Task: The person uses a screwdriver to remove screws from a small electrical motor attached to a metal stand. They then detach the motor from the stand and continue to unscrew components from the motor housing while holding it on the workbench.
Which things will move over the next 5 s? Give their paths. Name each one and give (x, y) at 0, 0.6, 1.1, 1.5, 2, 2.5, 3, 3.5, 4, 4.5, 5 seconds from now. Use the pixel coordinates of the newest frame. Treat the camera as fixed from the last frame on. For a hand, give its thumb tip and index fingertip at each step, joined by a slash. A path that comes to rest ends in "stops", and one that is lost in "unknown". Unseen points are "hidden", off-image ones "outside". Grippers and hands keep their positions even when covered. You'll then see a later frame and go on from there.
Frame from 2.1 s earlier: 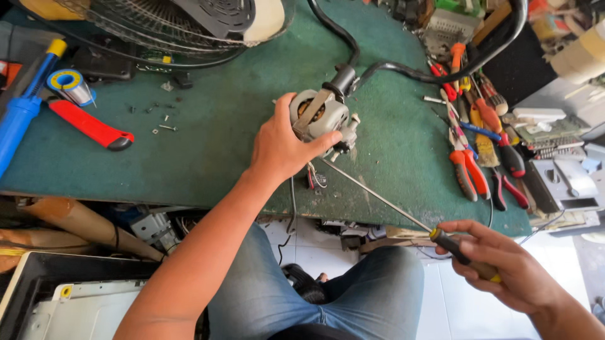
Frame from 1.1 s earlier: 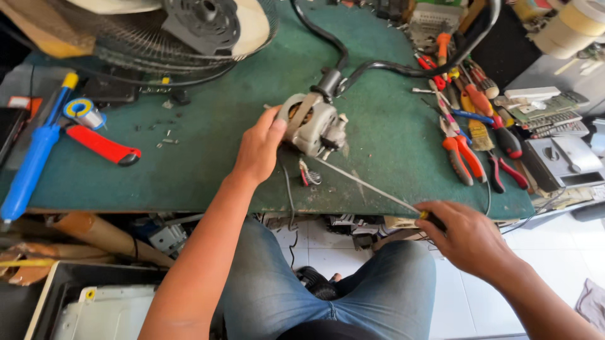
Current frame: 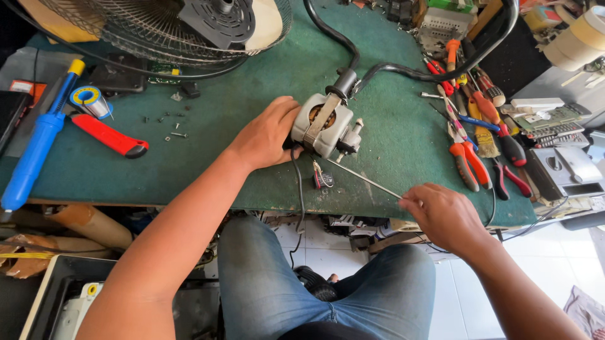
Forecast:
long screwdriver with black and yellow handle: (397, 195) (412, 199) (413, 203) (418, 199) (445, 203) (426, 157) stops
gray electric fan motor: (324, 126) (324, 126) (325, 126) (323, 125) (321, 125) (319, 124) (320, 124) (321, 121) (325, 115) (334, 123) (337, 127)
small silver screw: hidden hidden hidden hidden hidden hidden hidden hidden hidden (364, 167) (382, 165)
left hand: (307, 152)/(303, 108) (303, 151)/(301, 111) (301, 151)/(302, 111) (299, 152)/(300, 110) (300, 154)/(300, 111) (301, 149)/(297, 98) (309, 146)/(325, 125) (309, 141)/(320, 113) (310, 136)/(320, 105) (326, 143)/(337, 118) (288, 146)/(283, 133)
right hand: (403, 205)/(408, 203) (387, 191)/(394, 195) (369, 186)/(376, 180) (361, 176)/(369, 179) (387, 181)/(393, 180) (388, 141)/(388, 136) (330, 166)/(334, 163) (326, 161)/(333, 154) (329, 152)/(334, 157) (367, 171)/(371, 169) (390, 172)/(392, 169)

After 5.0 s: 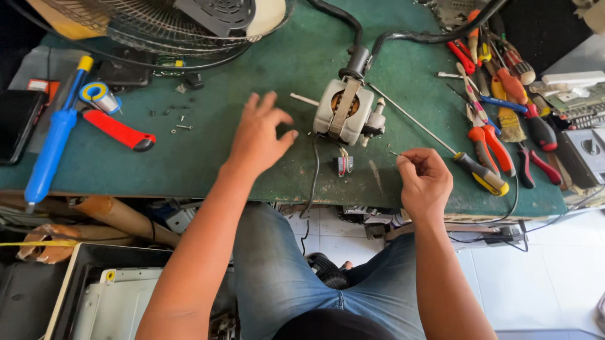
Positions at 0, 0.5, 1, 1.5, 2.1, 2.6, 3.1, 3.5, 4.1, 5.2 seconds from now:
long screwdriver with black and yellow handle: (441, 142) (441, 142) (441, 142) (441, 142) (441, 142) (441, 142) (441, 142) (441, 142) (454, 176) (410, 214)
gray electric fan motor: (346, 111) (346, 111) (346, 111) (346, 111) (346, 111) (346, 111) (346, 111) (346, 111) (344, 120) (309, 121)
small silver screw: (394, 153) (398, 157) (392, 159) (385, 164) (383, 172) (378, 168) (301, 160) (249, 154) (166, 144) (166, 144)
left hand: (295, 135)/(289, 121) (304, 129)/(303, 125) (375, 163)/(372, 162) (383, 167)/(379, 164) (385, 174)/(378, 172) (374, 171)/(369, 171) (333, 158)/(333, 150) (182, 124)/(181, 121) (375, 94)/(349, 87) (336, 83)/(345, 91)
right hand: (402, 161)/(404, 157) (405, 162)/(408, 157) (402, 163)/(406, 159) (401, 167)/(402, 165) (402, 164)/(389, 182) (380, 175)/(376, 168) (391, 169)/(381, 160) (475, 175)/(493, 166) (477, 214)/(483, 197) (452, 251)/(458, 234)

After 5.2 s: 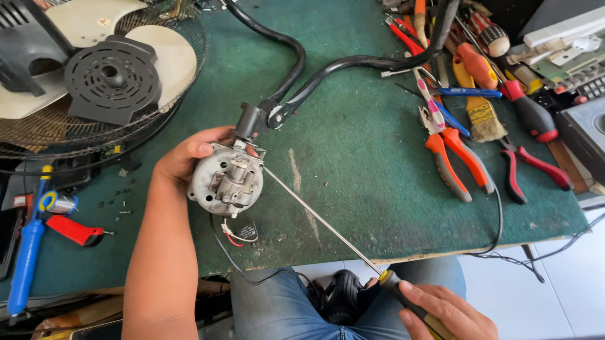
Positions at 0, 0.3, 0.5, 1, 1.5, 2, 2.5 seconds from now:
long screwdriver with black and yellow handle: (361, 256) (363, 257) (380, 249) (401, 185) (404, 188) (385, 180) (401, 170)
gray electric fan motor: (227, 179) (229, 179) (231, 177) (245, 168) (249, 171) (253, 168) (255, 165)
left hand: (212, 150)/(253, 138) (213, 149)/(254, 138) (216, 147)/(253, 137) (222, 142)/(253, 132) (217, 144)/(245, 140) (221, 143)/(242, 146) (225, 141)/(244, 141)
right hand: (401, 307)/(404, 286) (407, 305)/(404, 287) (430, 298)/(414, 263) (455, 196)/(423, 198) (449, 214)/(442, 184) (410, 210)/(407, 185) (359, 188)/(387, 162)

